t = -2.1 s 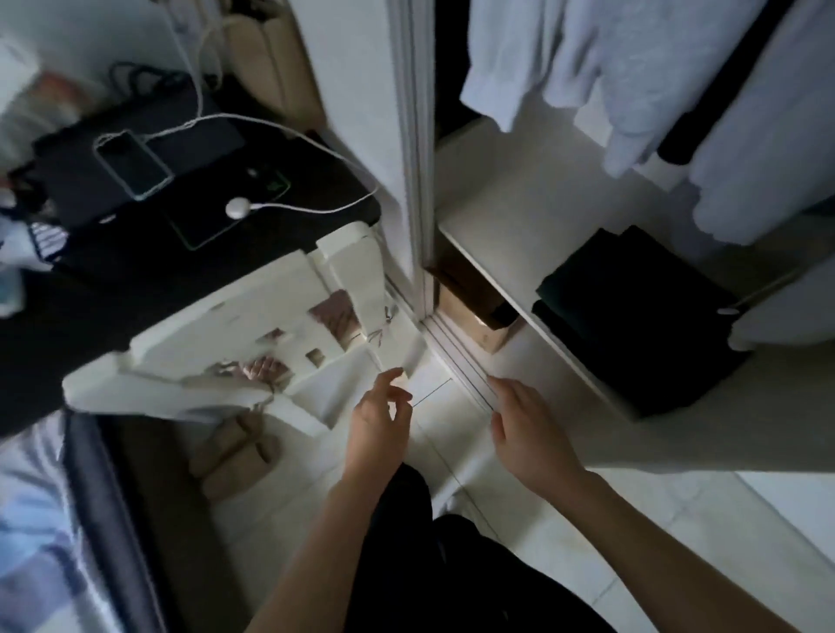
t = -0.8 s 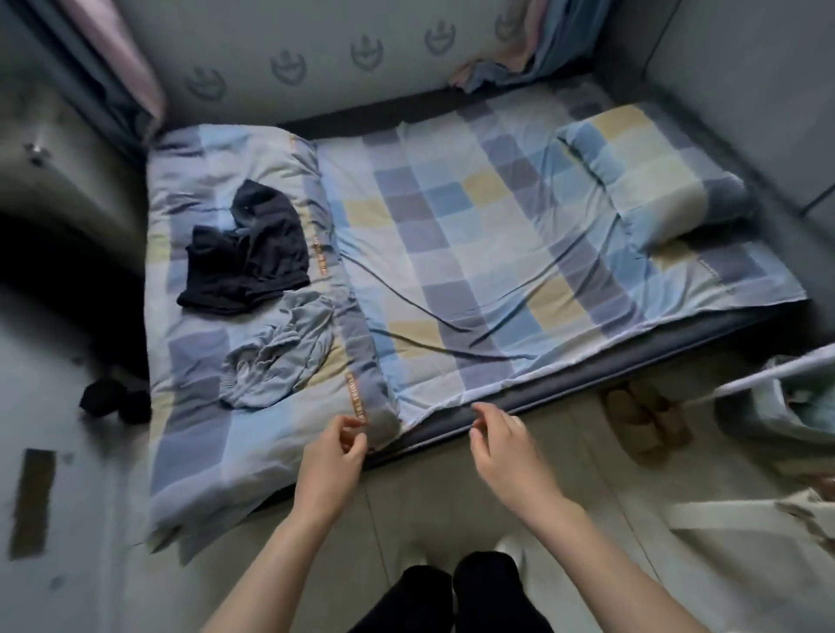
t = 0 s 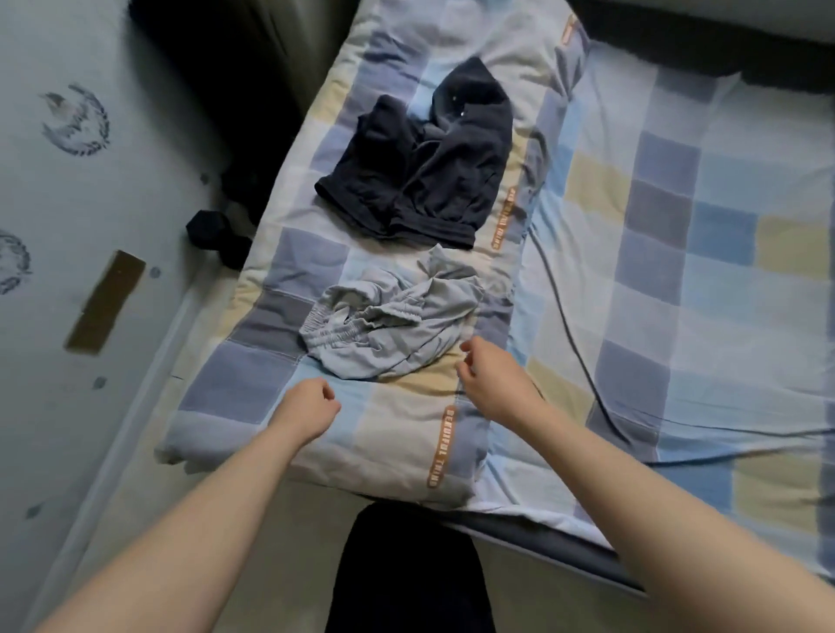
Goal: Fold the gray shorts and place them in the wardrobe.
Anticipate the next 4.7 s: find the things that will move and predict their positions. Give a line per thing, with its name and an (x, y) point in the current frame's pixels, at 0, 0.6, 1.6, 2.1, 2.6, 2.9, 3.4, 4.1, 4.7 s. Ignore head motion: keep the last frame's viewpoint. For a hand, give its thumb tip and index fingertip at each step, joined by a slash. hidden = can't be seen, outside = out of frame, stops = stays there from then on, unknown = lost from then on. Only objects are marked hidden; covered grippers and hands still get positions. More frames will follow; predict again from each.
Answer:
gray drawstring shorts: (394, 317) (383, 318) (383, 368) (343, 512) outside outside outside outside outside
left hand: (331, 403)/(332, 403) (317, 342)/(325, 318) (303, 389)/(321, 400) (344, 470)/(361, 396) (254, 577)/(483, 620) outside (744, 458)/(810, 453) (764, 311)/(757, 291) (774, 273)/(807, 246)
right hand: (462, 357)/(464, 359) (406, 320)/(401, 289) (402, 441)/(403, 428) (380, 520)/(389, 500) outside outside outside outside outside

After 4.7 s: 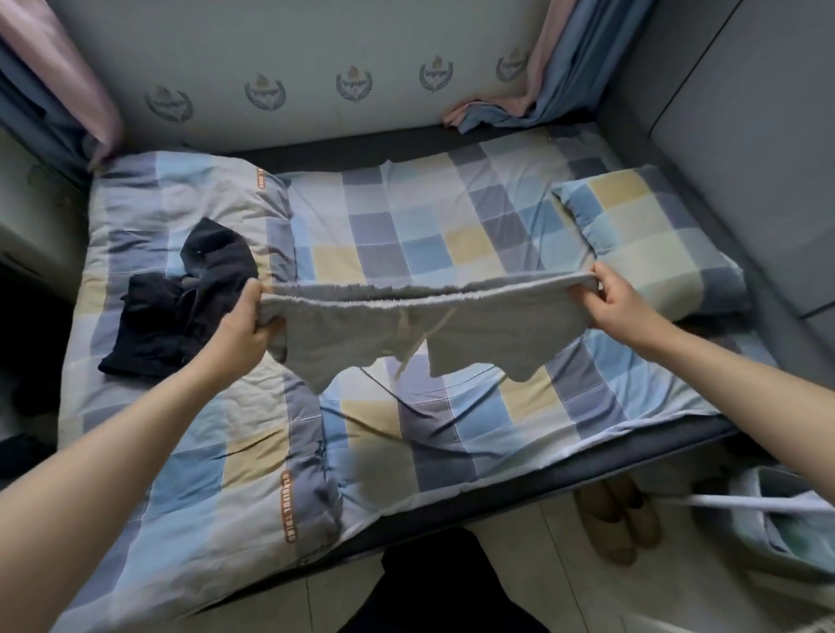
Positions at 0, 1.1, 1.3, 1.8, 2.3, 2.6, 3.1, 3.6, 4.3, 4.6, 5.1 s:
gray drawstring shorts: (420, 329) (453, 413) (449, 410) (440, 383) (435, 379) (439, 380) (448, 375) (443, 385) (429, 379) (427, 383) (403, 394)
left hand: (278, 321)/(268, 309) (364, 362)/(363, 366) (358, 355)/(359, 355) (398, 365)/(397, 360) (476, 459)/(472, 458) (415, 447)/(410, 453) (430, 347)/(428, 329) (443, 362)/(445, 349) (487, 402)/(491, 397) (490, 403)/(491, 400) (406, 446)/(407, 445)
right hand: (571, 286)/(583, 294) (498, 320)/(503, 327) (495, 313)/(499, 321) (468, 326)/(463, 318) (458, 401)/(436, 395) (460, 404)/(448, 400) (462, 411)/(448, 398) (528, 394)/(534, 374) (492, 356)/(493, 364) (466, 317)/(476, 320) (411, 299)/(414, 309)

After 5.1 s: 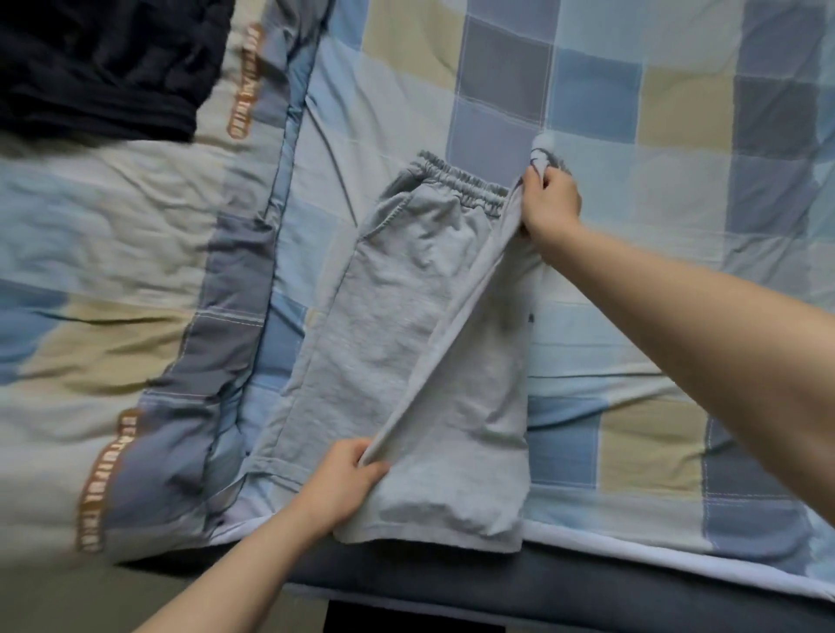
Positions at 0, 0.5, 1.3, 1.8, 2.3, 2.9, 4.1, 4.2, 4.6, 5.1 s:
gray drawstring shorts: (424, 365) (379, 343) (406, 330) (408, 326) (405, 329) (415, 349) (405, 373) (405, 372) (404, 369) (423, 334)
left hand: (384, 465)/(386, 475) (255, 433)/(255, 439) (281, 417)/(272, 423) (279, 416)/(273, 425) (278, 419)/(274, 416) (296, 466)/(292, 443) (424, 530)/(411, 523) (402, 538)/(391, 534) (283, 452)/(346, 444) (344, 389)/(350, 390)
right hand: (534, 167)/(530, 194) (403, 155)/(396, 167) (472, 419)/(451, 446) (481, 427)/(471, 428) (435, 463)/(445, 470) (475, 510)/(481, 520) (443, 477)/(420, 462) (456, 494)/(424, 477) (449, 491)/(421, 481) (472, 413)/(456, 415)

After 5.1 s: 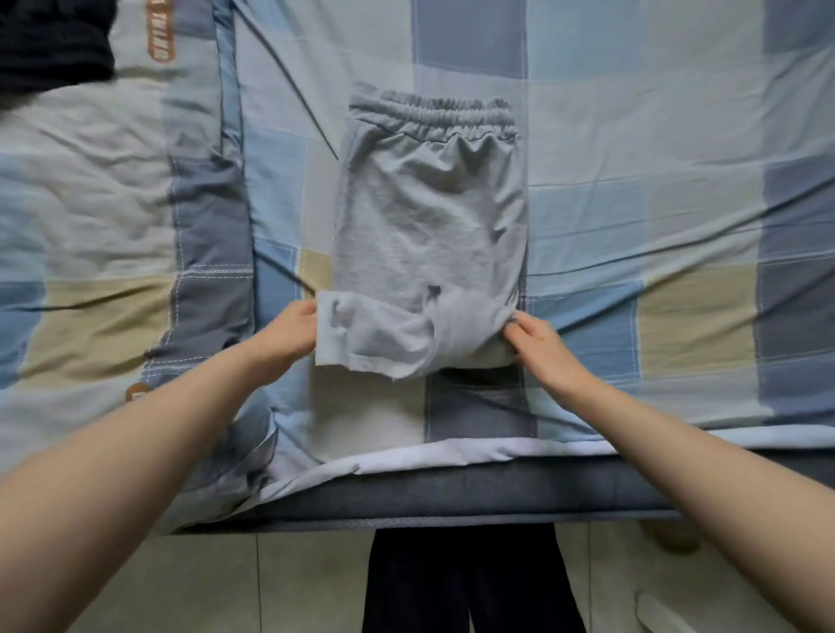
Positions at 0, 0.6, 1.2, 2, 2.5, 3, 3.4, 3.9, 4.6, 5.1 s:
gray drawstring shorts: (428, 248) (459, 334) (465, 349) (472, 329) (473, 338) (499, 379) hidden hidden hidden hidden
left hand: (355, 323)/(363, 325) (382, 432)/(373, 449) (373, 413)/(430, 400) (388, 344)/(395, 345) (377, 349)/(372, 358) (415, 366)/(387, 359) (553, 479)/(479, 433) unknown
right hand: (498, 323)/(481, 328) (560, 397)/(563, 426) (554, 392)/(509, 387) (545, 322)/(541, 323) (549, 319)/(555, 318) (560, 346)/(574, 328) outside unknown

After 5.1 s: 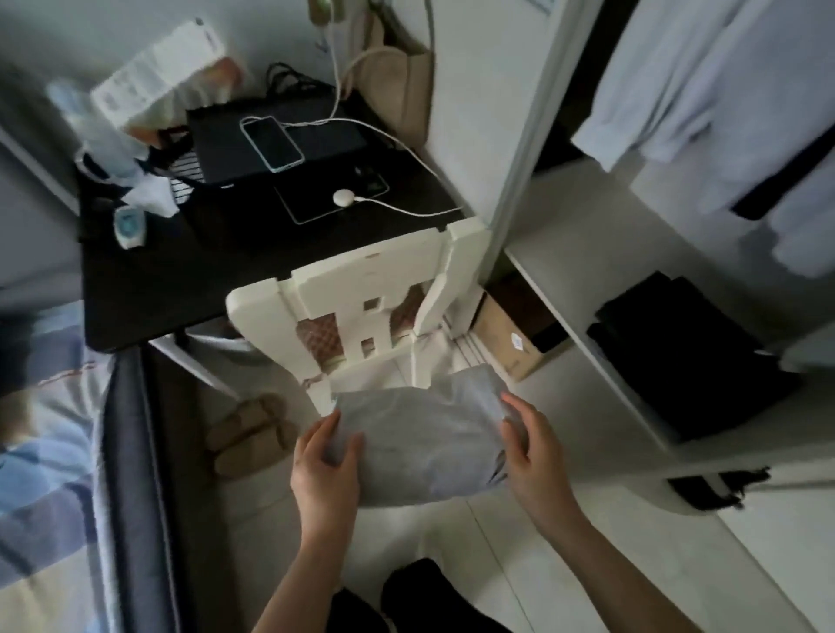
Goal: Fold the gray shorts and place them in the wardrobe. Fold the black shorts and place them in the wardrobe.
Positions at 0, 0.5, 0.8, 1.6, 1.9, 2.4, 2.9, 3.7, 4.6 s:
gray drawstring shorts: (420, 440) (571, 354) (653, 322) (709, 324) (707, 318) (705, 327) (716, 321) hidden hidden
left hand: (357, 432)/(335, 409) (504, 322)/(502, 305) (600, 288)/(608, 275) (628, 334)/(672, 313) (616, 293)/(638, 295) (612, 323)/(653, 313) (578, 319)/(590, 313) (285, 586)/(284, 564) outside
right hand: (501, 423)/(500, 395) (644, 398)/(645, 381) (730, 378)/(737, 371) (711, 386)/(732, 349) (724, 386)/(734, 358) (694, 402)/(714, 364) (637, 361)/(660, 331) (379, 502)/(356, 467) outside

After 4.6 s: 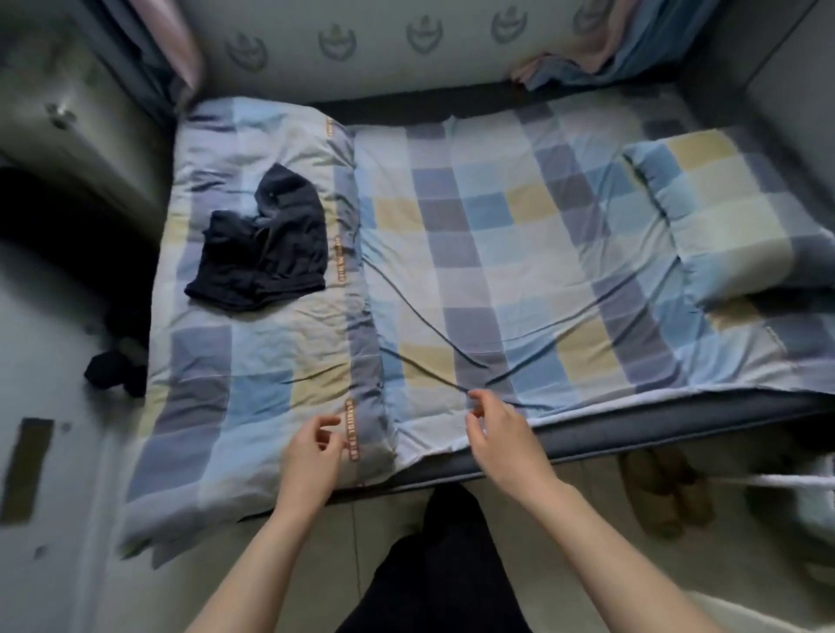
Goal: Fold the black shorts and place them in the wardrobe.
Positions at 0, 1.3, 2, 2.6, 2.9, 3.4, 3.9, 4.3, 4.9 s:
black shorts: (264, 248) (267, 250) (285, 288) (284, 332) (303, 349) (420, 401) (645, 272) (643, 244) (613, 247)
left hand: (337, 435)/(341, 424) (261, 309)/(255, 282) (315, 361)/(317, 346) (366, 402)/(350, 368) (370, 346)/(344, 271) (471, 281)/(437, 270) (642, 103)/(616, 142) (510, 117)/(506, 129) (448, 229)/(430, 236)
right hand: (471, 413)/(470, 390) (316, 285)/(308, 267) (379, 327)/(370, 321) (368, 337)/(368, 308) (352, 326)/(342, 286) (458, 272)/(470, 246) (628, 321)/(633, 291) (686, 279)/(677, 255) (732, 203)/(750, 196)

